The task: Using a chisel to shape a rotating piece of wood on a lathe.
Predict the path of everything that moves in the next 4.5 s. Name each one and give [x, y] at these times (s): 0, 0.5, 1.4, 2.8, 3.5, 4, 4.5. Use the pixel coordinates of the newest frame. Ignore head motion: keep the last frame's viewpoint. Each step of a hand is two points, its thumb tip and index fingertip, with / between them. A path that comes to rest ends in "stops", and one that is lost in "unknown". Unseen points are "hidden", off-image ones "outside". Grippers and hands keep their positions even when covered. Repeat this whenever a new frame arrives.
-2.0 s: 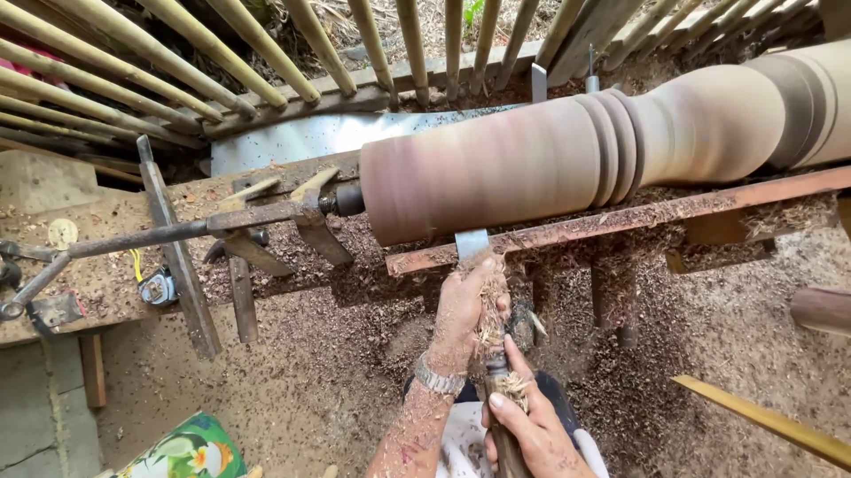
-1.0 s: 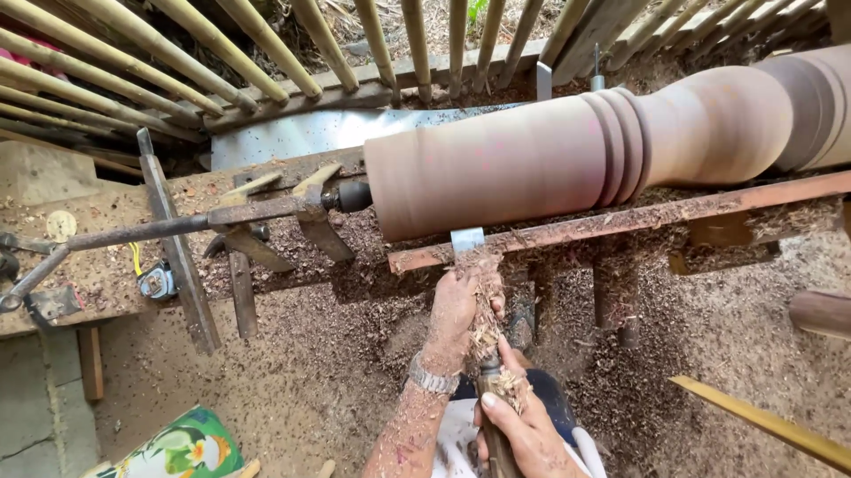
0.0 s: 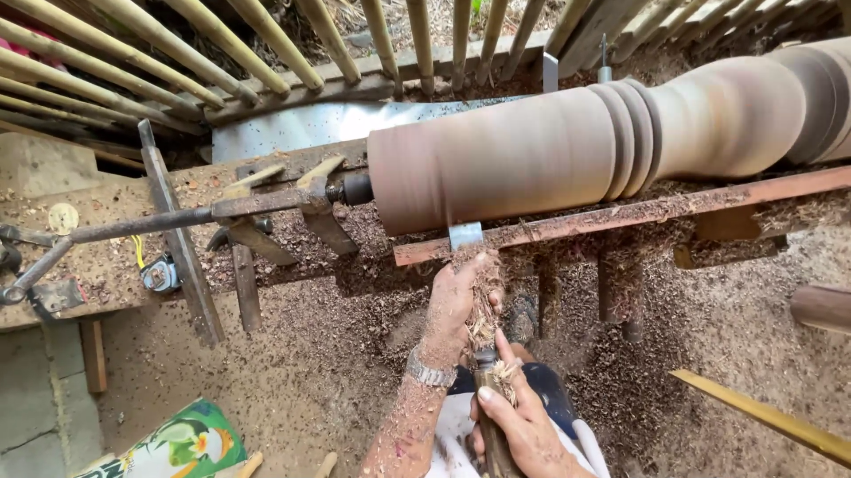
flat chisel with wooden handle: [484, 352] [481, 353] [479, 355] [536, 352] [527, 355] [521, 350] [516, 352]
left hand: [483, 255]/[490, 264] [480, 259]/[489, 262] [477, 258]/[481, 270] [523, 251]/[539, 254] [517, 255]/[532, 258] [511, 253]/[528, 257] [507, 253]/[521, 259]
right hand: [483, 393]/[496, 340] [480, 390]/[497, 336] [479, 399]/[492, 339] [541, 389]/[548, 335] [529, 391]/[538, 337] [523, 398]/[530, 341] [517, 391]/[525, 341]

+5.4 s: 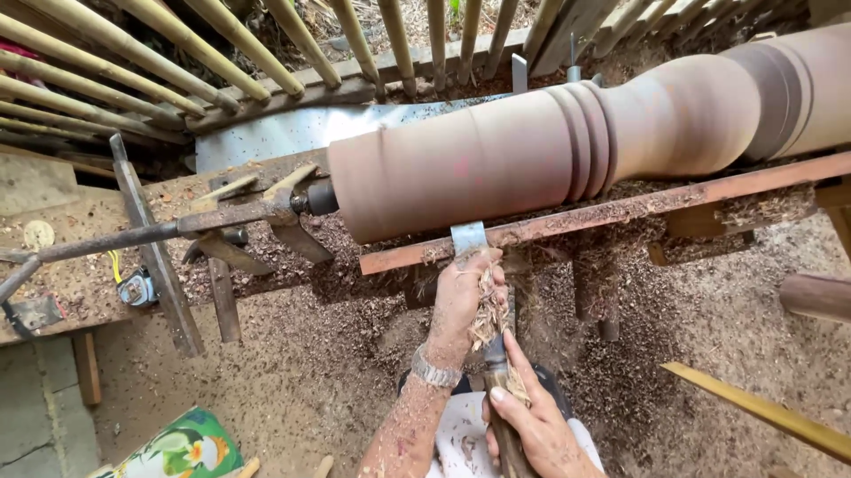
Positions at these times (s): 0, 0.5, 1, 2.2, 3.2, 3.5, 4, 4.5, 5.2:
flat chisel with wooden handle: [495, 351] [492, 350] [486, 347] [475, 350] [539, 343] [532, 336] [532, 337] [532, 337] [525, 342]
left hand: [485, 253]/[500, 255] [483, 253]/[496, 258] [476, 253]/[493, 252] [465, 253]/[480, 255] [523, 241]/[537, 245] [517, 239]/[532, 244] [516, 233]/[532, 241] [516, 242]/[525, 249] [511, 245]/[518, 252]
right hand: [494, 390]/[504, 333] [494, 397]/[501, 335] [489, 389]/[502, 341] [475, 390]/[490, 339] [545, 383]/[552, 325] [537, 373]/[544, 320] [535, 373]/[543, 320] [535, 379]/[542, 322] [529, 382]/[537, 324]

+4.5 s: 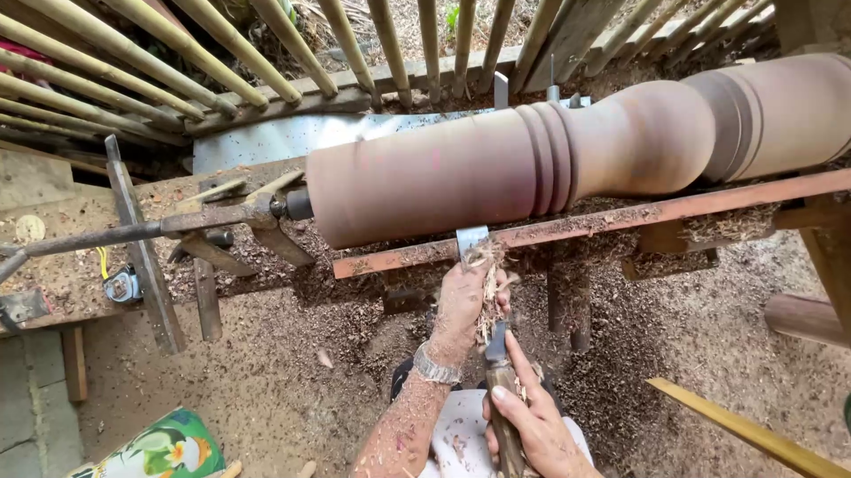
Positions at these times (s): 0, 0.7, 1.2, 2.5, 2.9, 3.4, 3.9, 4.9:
flat chisel with wooden handle: [496, 349] [489, 354] [484, 356] [523, 358] [521, 358] [521, 358] [519, 355] [506, 362]
left hand: [484, 257]/[493, 264] [480, 260]/[487, 267] [475, 261]/[485, 274] [513, 258]/[526, 259] [511, 257]/[522, 256] [510, 261]/[524, 256] [512, 261]/[524, 253] [466, 259]/[495, 271]
right hand: [495, 389]/[507, 335] [489, 392]/[502, 337] [483, 397]/[497, 342] [526, 396]/[533, 341] [524, 393]/[534, 337] [524, 392]/[533, 337] [521, 390]/[529, 333] [518, 424]/[522, 359]

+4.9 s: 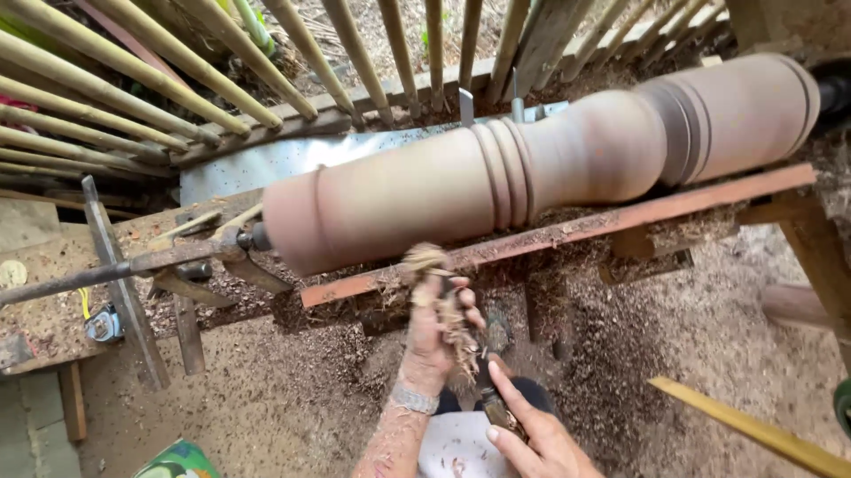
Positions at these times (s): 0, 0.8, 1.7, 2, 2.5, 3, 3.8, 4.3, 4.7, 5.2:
flat chisel with wooden handle: [479, 372] [513, 362] [512, 361] [510, 364] [508, 363] [502, 362] [495, 368] [491, 364] [486, 361] [484, 364]
left hand: [431, 272]/[460, 282] [489, 260]/[503, 264] [492, 261]/[504, 279] [490, 266]/[493, 274] [488, 265]/[496, 279] [482, 266]/[490, 271] [476, 274]/[486, 273] [471, 273]/[480, 277] [466, 270]/[474, 271] [464, 267]/[473, 273]
right hand: [496, 434]/[498, 367] [517, 403]/[522, 346] [519, 406]/[521, 345] [516, 406]/[518, 345] [511, 401]/[518, 345] [507, 408]/[509, 347] [499, 409]/[504, 349] [497, 406]/[503, 349] [494, 412]/[498, 351] [490, 411]/[493, 349]

